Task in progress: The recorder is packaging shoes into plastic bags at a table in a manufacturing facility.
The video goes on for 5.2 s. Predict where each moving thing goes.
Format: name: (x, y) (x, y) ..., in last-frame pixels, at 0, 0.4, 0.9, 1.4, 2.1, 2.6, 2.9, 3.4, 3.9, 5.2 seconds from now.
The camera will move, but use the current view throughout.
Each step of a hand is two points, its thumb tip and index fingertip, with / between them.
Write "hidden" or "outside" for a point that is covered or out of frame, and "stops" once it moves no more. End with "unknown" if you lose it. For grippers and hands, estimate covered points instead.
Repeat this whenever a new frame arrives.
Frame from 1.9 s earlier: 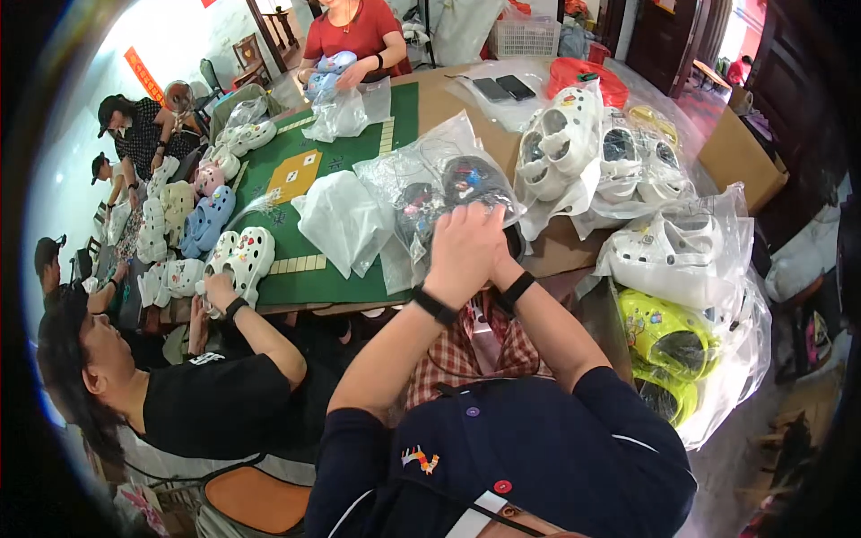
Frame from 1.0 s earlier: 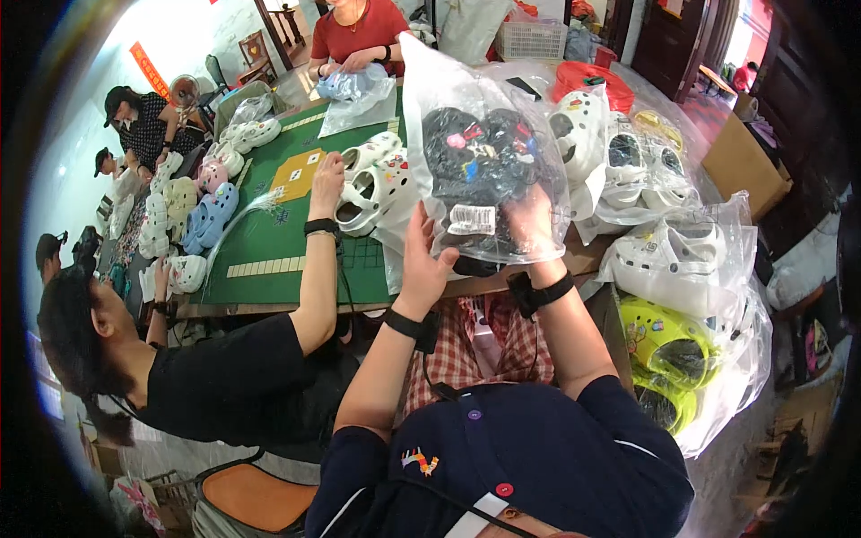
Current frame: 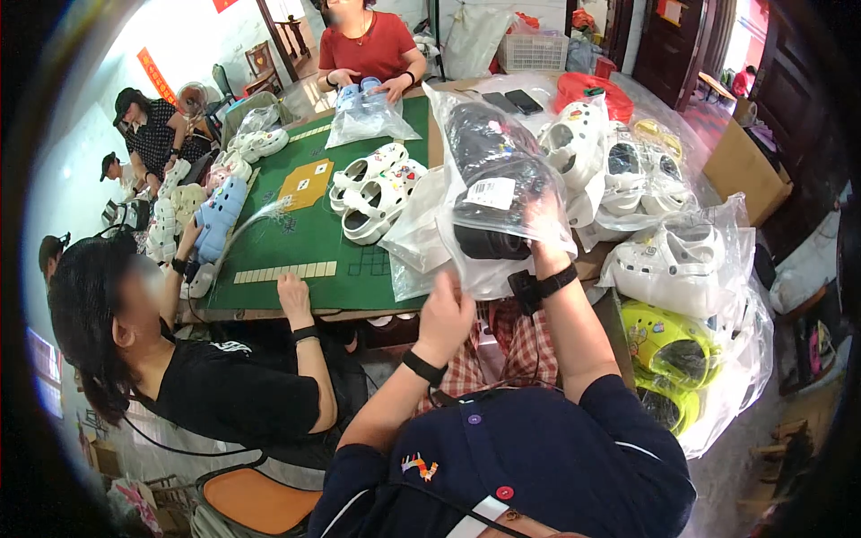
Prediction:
pair of black clogs: (495, 175) (478, 216) (463, 231) (473, 235) (552, 92) (632, 138) (640, 141) (642, 147) stops
frosted plastic bag with barcode: (495, 186) (483, 229) (469, 243) (486, 257) (558, 141) (635, 155) (643, 164) stops
frosted plastic bag with printed label: (414, 229) (414, 229) (414, 229) (414, 229) (439, 228) (437, 232) (442, 233) (450, 236) (454, 242) (468, 233)
thin clear plastic bag: hidden hidden hidden hidden hidden (460, 202) (460, 202) (470, 200) (506, 189) (473, 249)
left hand: (472, 294)/(457, 272) (451, 310)/(455, 299) (523, 278)/(533, 249) (585, 342)/(589, 338) (436, 238)/(421, 214) (454, 276)/(436, 255) unknown
right hand: (511, 193)/(518, 180) (487, 224)/(496, 220) (460, 267)/(466, 256) (476, 245)/(487, 239) (572, 127)/(584, 109) (624, 135)/(640, 139) (633, 166)/(648, 170) (450, 218)/(458, 197) (510, 217)/(517, 211) (484, 257)/(479, 242)

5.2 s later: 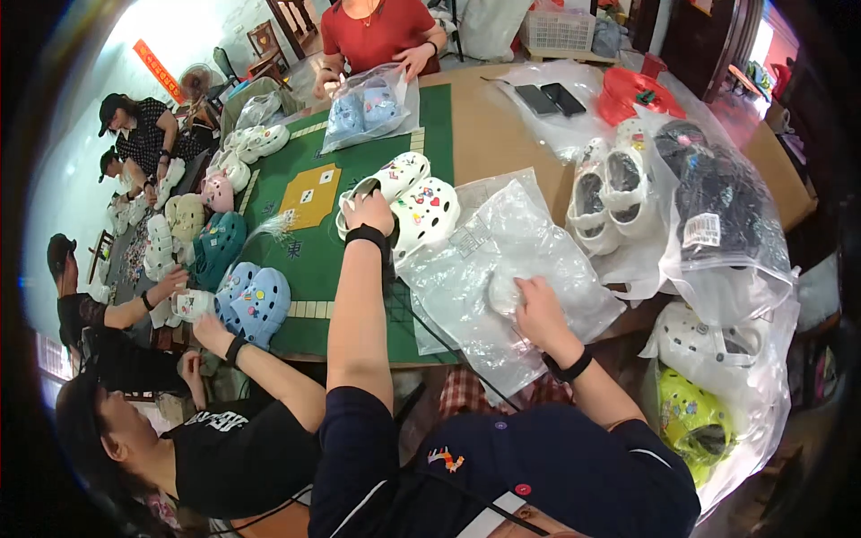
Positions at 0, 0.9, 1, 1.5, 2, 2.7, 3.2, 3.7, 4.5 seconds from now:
frosted plastic bag with printed label: (504, 289) (504, 289) (504, 289) (478, 262) (493, 274) stops
thin clear plastic bag: (509, 292) (490, 281) (505, 271) (529, 261) (475, 270) (480, 329) (493, 293) (505, 294) (498, 280)
pair of white clogs with charms: (401, 208) (357, 226) stops
left hand: (383, 208)/(377, 203) (371, 228)/(343, 213) (422, 266)/(401, 247) (438, 268)/(425, 243) (450, 271)/(440, 257) (454, 313)/(446, 307) (404, 280)/(405, 273) (446, 255)/(451, 251) (441, 291)/(437, 267)
right hand: (520, 302)/(516, 282) (509, 305)/(515, 266) (519, 297)/(527, 258) (530, 288)/(551, 252) (548, 257)/(536, 263) (592, 222)/(559, 219) (570, 248)/(565, 240) (579, 257)/(577, 243) (570, 275)/(558, 263)

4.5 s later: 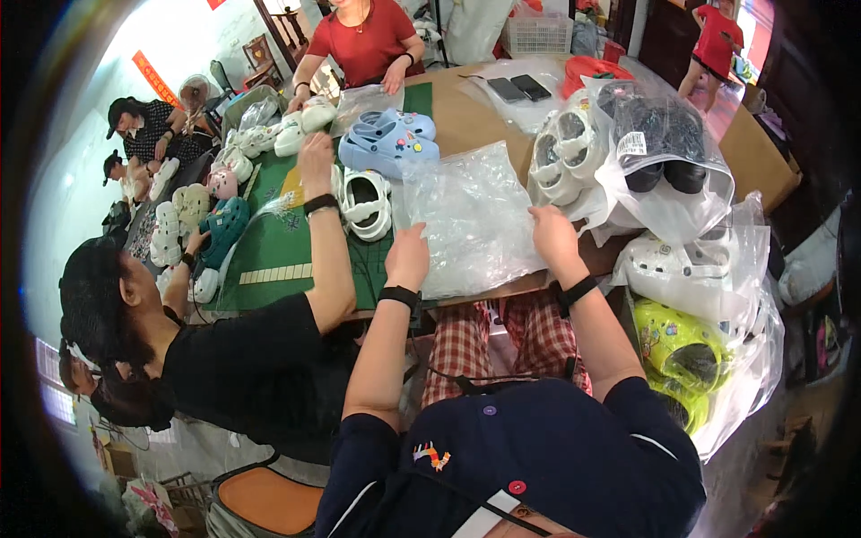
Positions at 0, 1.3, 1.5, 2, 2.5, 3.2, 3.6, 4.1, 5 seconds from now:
thin clear plastic bag: (474, 226) (490, 212) (484, 192) (469, 209) (470, 214) (468, 222) (468, 222) hidden hidden
frosted plastic bag with barcode: hidden hidden hidden hidden hidden (395, 155) (403, 157) (475, 200) (465, 196)
left hand: (425, 240)/(420, 218) (406, 250)/(414, 235) (413, 275)/(421, 265) (487, 243)/(476, 205) (485, 266)/(465, 227) (480, 280)/(462, 235) (483, 279)/(466, 236) (406, 201)/(445, 202) (316, 213)/(308, 197)
right hand: (539, 220)/(528, 211) (523, 198)/(534, 178) (525, 207)/(539, 186) (497, 250)/(503, 234) (465, 178)/(472, 155) (424, 152)/(442, 128) (440, 129)/(432, 135) (507, 210)/(490, 211) (533, 218)/(523, 218)

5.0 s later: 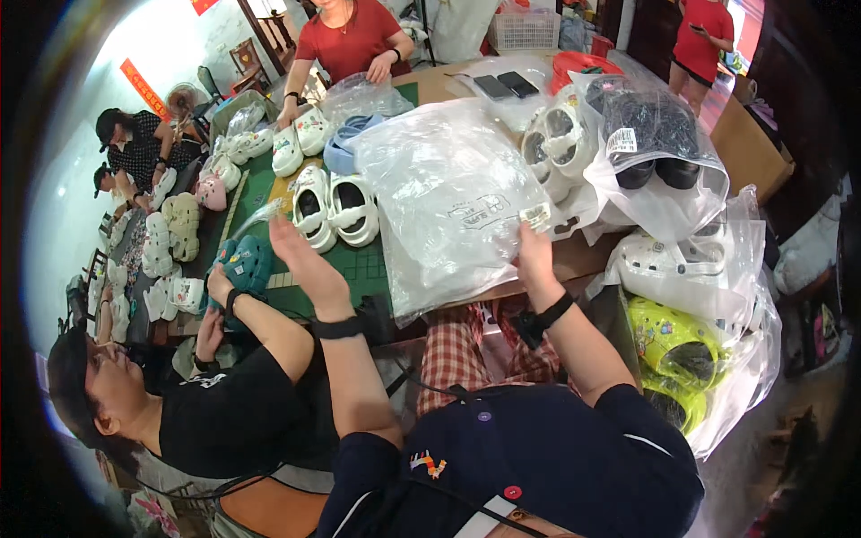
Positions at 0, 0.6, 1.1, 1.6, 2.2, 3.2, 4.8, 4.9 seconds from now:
frosted plastic bag with barcode: (451, 202) (453, 222) (453, 222) (439, 210) stops
pair of light blue clogs: (350, 145) (350, 145) (350, 145) (350, 145) (350, 145) (340, 104) (487, 231) (507, 238)
left hand: (298, 228)/(290, 211) (463, 307)/(449, 260) (469, 307)/(453, 260) (472, 313)/(458, 265) (474, 311)/(460, 271) (470, 311)/(458, 267) (461, 304)/(445, 260) (462, 300)/(447, 256)
right hand: (521, 222)/(511, 222) (510, 241)/(531, 201) (476, 241)/(483, 205) (331, 177)/(342, 176) (319, 211)/(334, 210) (360, 97)/(361, 98) (509, 232)/(513, 220) (532, 239)/(528, 218)

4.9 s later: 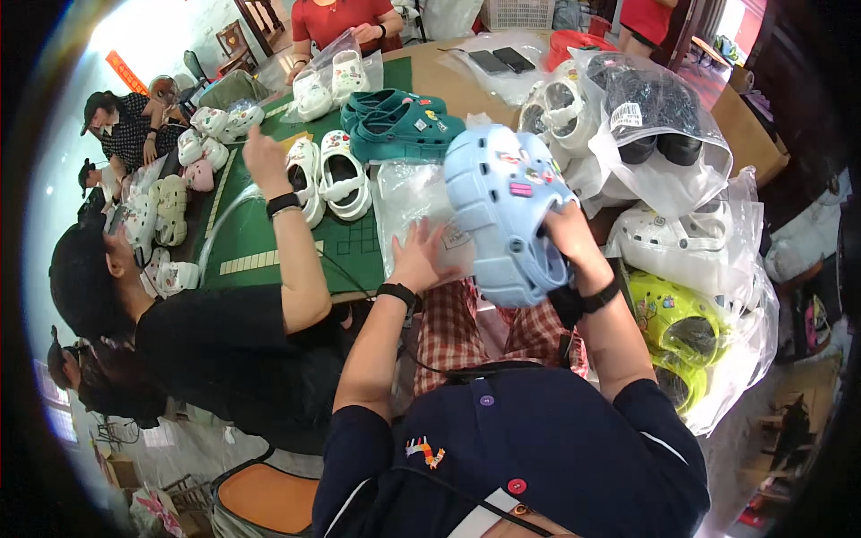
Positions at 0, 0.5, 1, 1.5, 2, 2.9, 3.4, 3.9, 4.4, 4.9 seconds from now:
frosted plastic bag with barcode: (420, 215) (453, 205) (454, 205) (448, 205) (464, 189) (465, 192) (465, 192) (465, 200) (465, 206) (468, 191)
pair of light blue clogs: (509, 208) (532, 292) (546, 302) (556, 279) (500, 296) (498, 262) (488, 266) (462, 240) (466, 226) (470, 205)
left hand: (459, 274)/(444, 229) (456, 262)/(454, 258) (454, 257)/(448, 257) (465, 265)/(456, 258) (450, 233)/(452, 228) (441, 250)/(435, 225) (444, 251)/(453, 225) (453, 253)/(460, 225) (534, 260)/(532, 256) (439, 279)/(442, 261)
right hand: (534, 211)/(529, 189) (557, 301)/(548, 266) (567, 316)/(561, 289) (569, 289)/(565, 247) (519, 295)/(508, 268) (520, 259)/(519, 238) (498, 260)/(497, 242) (465, 241)/(468, 229) (458, 245)/(470, 241) (478, 205)/(492, 205)

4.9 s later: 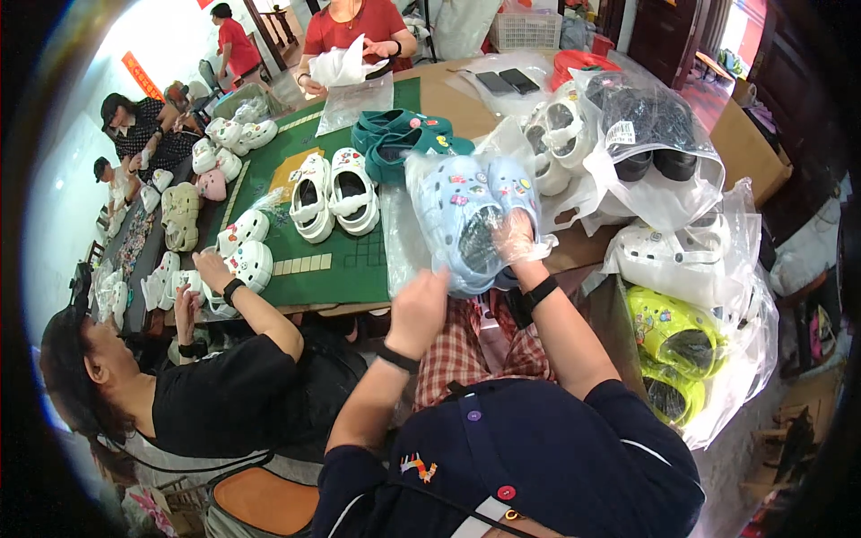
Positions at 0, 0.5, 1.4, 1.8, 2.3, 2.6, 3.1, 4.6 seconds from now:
frosted plastic bag with barcode: (474, 208) (460, 207) (474, 199) (474, 198) (491, 208) (456, 235) (464, 236) (471, 233)
pair of light blue clogs: (476, 222) (467, 227) (482, 194) (483, 193) (495, 197) (457, 228) (461, 223) (467, 226)
left hand: (443, 292)/(446, 274) (529, 250)/(536, 228) (488, 292)/(439, 240) (470, 268)/(447, 248) (472, 298)/(465, 284) (442, 297)/(433, 273) (453, 331)/(444, 293) (471, 291)/(429, 244)
right hand: (484, 222)/(498, 223) (475, 245)/(485, 242) (500, 201)/(489, 198) (508, 193)/(498, 185) (511, 185)/(505, 191) (469, 223)/(473, 225) (453, 223)/(469, 215) (497, 245)/(517, 219)

